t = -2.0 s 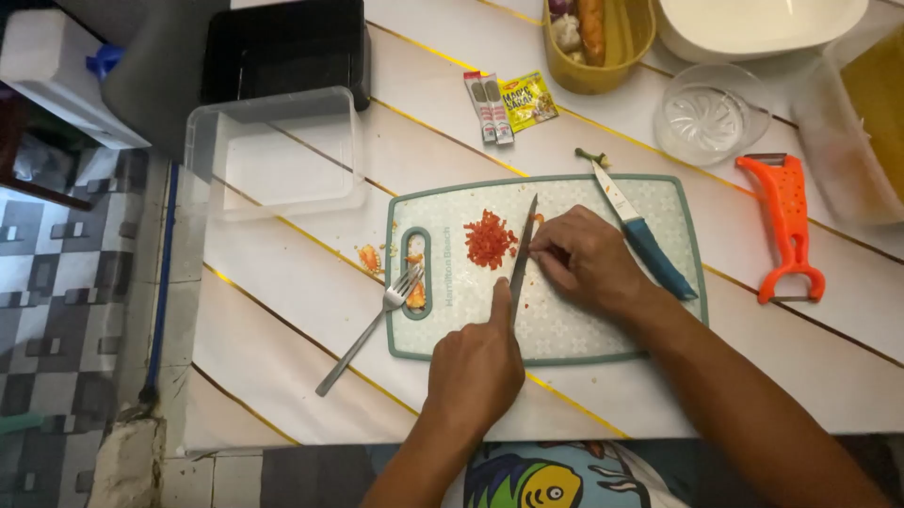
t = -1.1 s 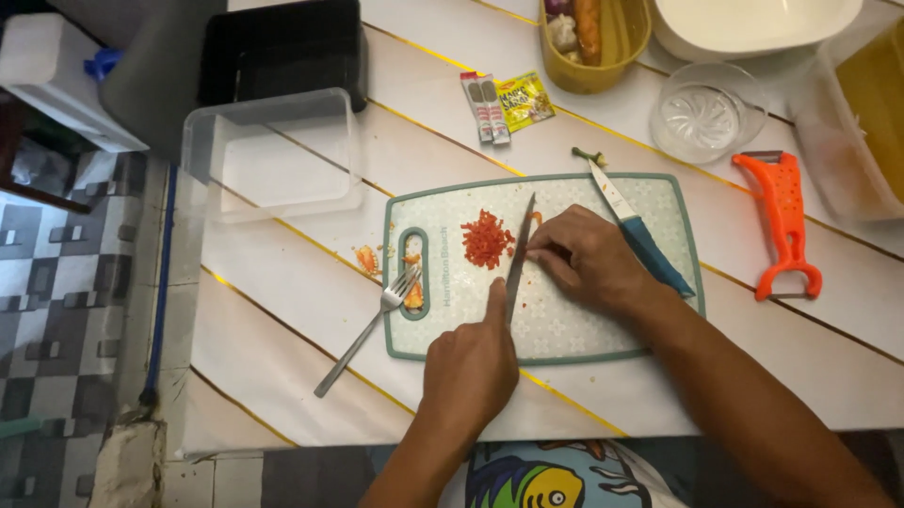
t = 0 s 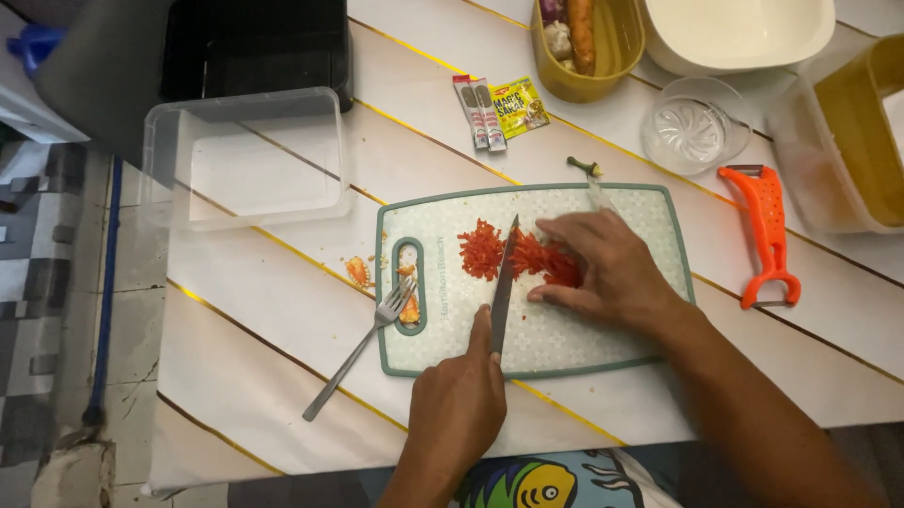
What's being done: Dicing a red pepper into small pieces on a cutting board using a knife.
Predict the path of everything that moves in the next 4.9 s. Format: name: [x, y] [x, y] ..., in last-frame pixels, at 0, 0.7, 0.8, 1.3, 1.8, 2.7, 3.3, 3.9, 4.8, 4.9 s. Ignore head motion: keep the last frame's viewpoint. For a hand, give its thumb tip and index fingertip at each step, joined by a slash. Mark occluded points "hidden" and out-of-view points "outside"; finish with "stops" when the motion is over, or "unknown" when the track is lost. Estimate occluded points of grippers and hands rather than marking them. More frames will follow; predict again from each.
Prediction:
long steel kitchen knife: [501, 298] [497, 294] [499, 293] [497, 293] [498, 289] [491, 278] [503, 280] [496, 273] [496, 274] [503, 273]
bunch of red pepper strips: [545, 258] [532, 263] [531, 261] [529, 264] [527, 267] [529, 266] stops
left hand: [495, 362]/[484, 310] [492, 359]/[481, 309] [494, 358]/[482, 307] [493, 360]/[482, 308] [495, 360]/[480, 303] [485, 360]/[473, 299] [483, 375]/[489, 296] [480, 362]/[483, 288] [484, 359]/[484, 289] [488, 362]/[488, 291]
right hand: [530, 297]/[535, 226] [508, 282]/[510, 237] [514, 267]/[511, 247] [516, 271]/[517, 251] [512, 270]/[509, 253] [515, 262]/[516, 257] [514, 263]/[513, 257] [515, 261]/[513, 259] [520, 262]/[518, 263] [521, 263]/[519, 263]

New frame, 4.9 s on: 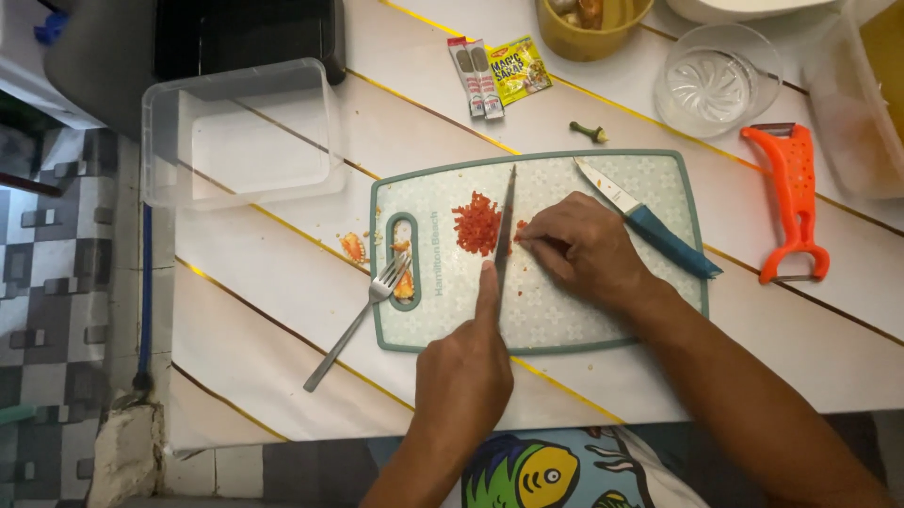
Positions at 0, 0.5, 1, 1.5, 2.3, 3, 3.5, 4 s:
right hand: [523, 237]/[520, 238] [524, 237]/[527, 242] [531, 240]/[528, 243] [527, 241]/[527, 245] [525, 269]/[529, 223] [529, 250]/[522, 222] [516, 256]/[513, 223] [512, 250]/[511, 240]

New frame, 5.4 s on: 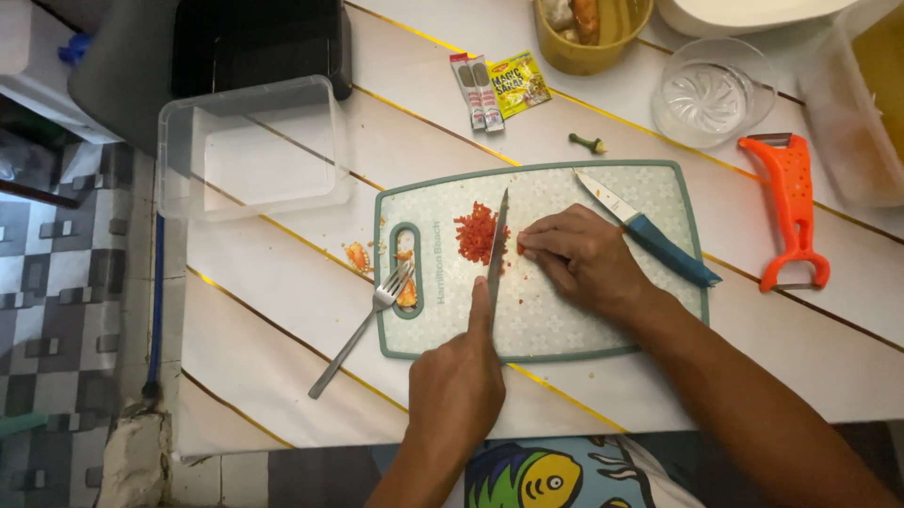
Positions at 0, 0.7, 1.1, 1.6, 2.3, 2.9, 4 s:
long steel kitchen knife: [494, 274] [511, 268] [510, 277] [491, 278] [510, 283] [513, 272] [502, 281]
left hand: [478, 354]/[479, 280] [483, 354]/[500, 274] [488, 362]/[500, 282] [489, 348]/[471, 291] [488, 369]/[494, 294] [488, 346]/[501, 273] [486, 349]/[485, 287]
right hand: [522, 249]/[518, 243] [530, 246]/[529, 254] [528, 249]/[529, 259] [523, 257]/[526, 256] [529, 254]/[531, 259] [533, 251]/[534, 258] [526, 256]/[527, 252]

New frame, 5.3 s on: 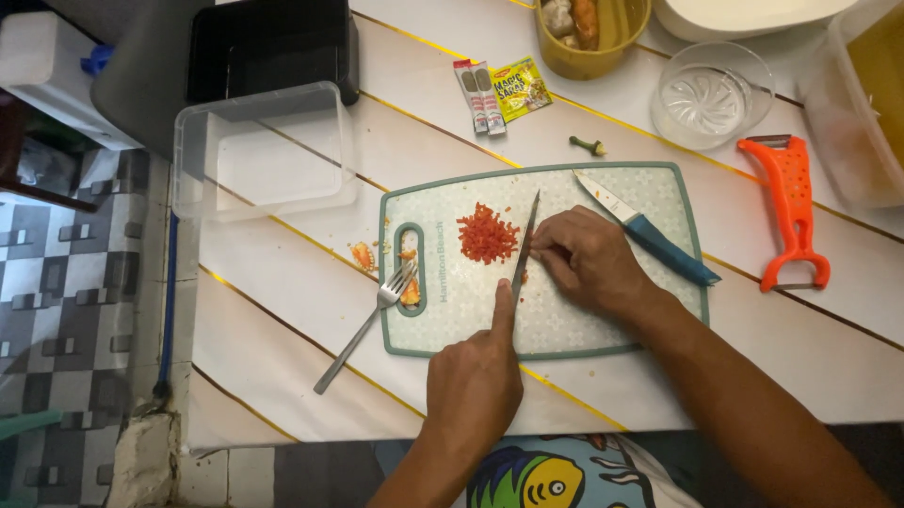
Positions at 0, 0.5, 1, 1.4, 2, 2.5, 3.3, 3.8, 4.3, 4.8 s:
long steel kitchen knife: [520, 272] [518, 269] [495, 267] stops
bunch of red pepper strips: [551, 251] [550, 248] [557, 243] [548, 242] [520, 237] stops
left hand: [491, 358]/[502, 284] [491, 345]/[501, 277] [488, 329]/[477, 273] [486, 330]/[475, 273] [484, 332]/[474, 274] [488, 331]/[475, 273] [488, 330]/[478, 273] [488, 328]/[475, 273] [486, 332]/[474, 274] [483, 337]/[474, 274]
right hand: [534, 248]/[539, 250] [537, 239]/[541, 246] [547, 275]/[555, 212] [551, 262]/[555, 226] [506, 242]/[501, 228] [513, 240]/[505, 225] [523, 242]/[520, 230] [506, 234]/[505, 223] [504, 242]/[503, 230] [509, 237]/[509, 235]

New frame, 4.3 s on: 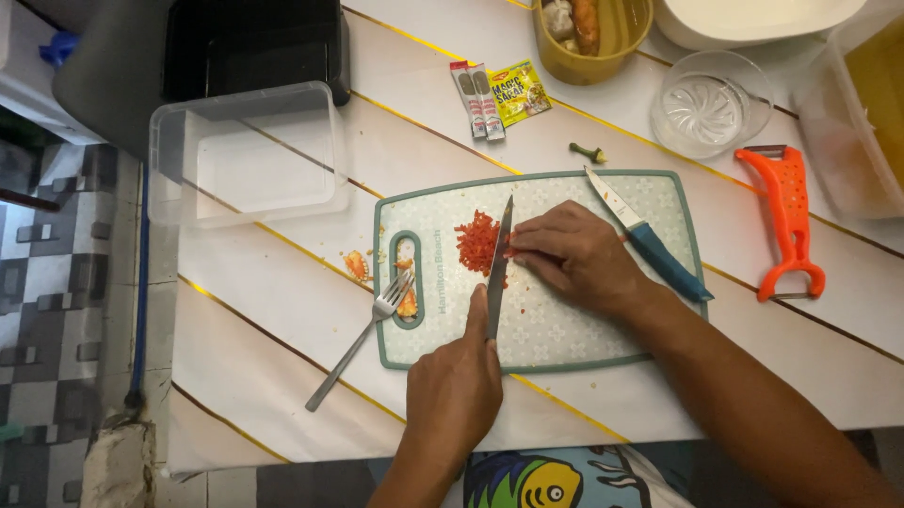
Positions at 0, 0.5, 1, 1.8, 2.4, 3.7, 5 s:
bunch of red pepper strips: [528, 251] [529, 250] [530, 249] [531, 249] [537, 255] [543, 259] [552, 255]
left hand: [492, 350]/[477, 289] [488, 355]/[477, 289] [486, 370]/[484, 291] [475, 356]/[479, 276] [486, 369]/[495, 287] [481, 352]/[483, 283] [487, 362]/[490, 289]
right hand: [510, 256]/[509, 244] [515, 251]/[515, 250] [518, 246]/[520, 254] [518, 249]/[515, 248] [524, 248]/[524, 255] [524, 251]/[519, 251] [532, 255]/[531, 249]

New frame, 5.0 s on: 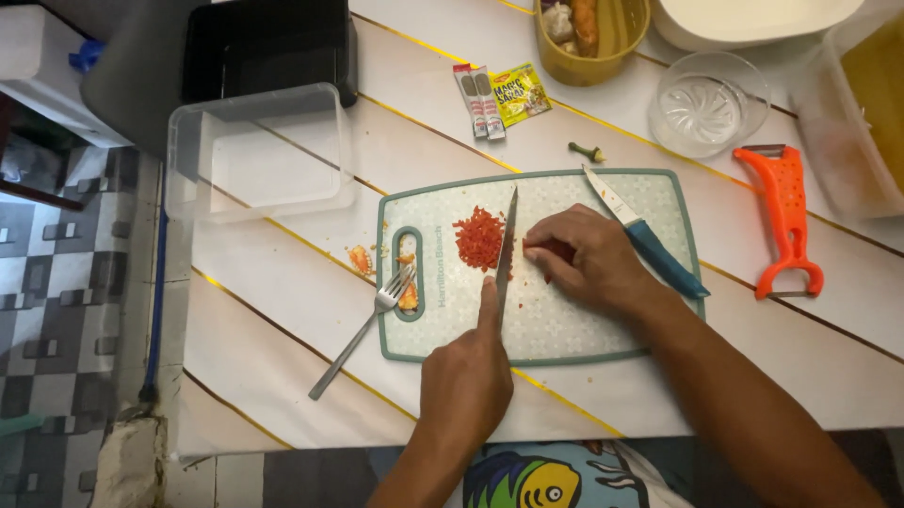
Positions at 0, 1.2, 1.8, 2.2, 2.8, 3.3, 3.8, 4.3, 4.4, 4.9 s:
bunch of red pepper strips: [548, 250] [546, 256] [550, 257] [557, 256] [538, 252] [532, 250] [522, 256] stops
left hand: [485, 353]/[488, 283] [489, 353]/[496, 283] [486, 353]/[500, 276] [496, 338]/[495, 280] [488, 342]/[483, 279] stops
right hand: [529, 250]/[527, 244] [538, 251]/[532, 256] [531, 252]/[532, 251] [552, 296]/[550, 228] [537, 274]/[538, 224] [549, 256]/[537, 241] [519, 249]/[520, 246] [506, 265]/[507, 243] [510, 261]/[508, 238] [510, 256]/[506, 249]

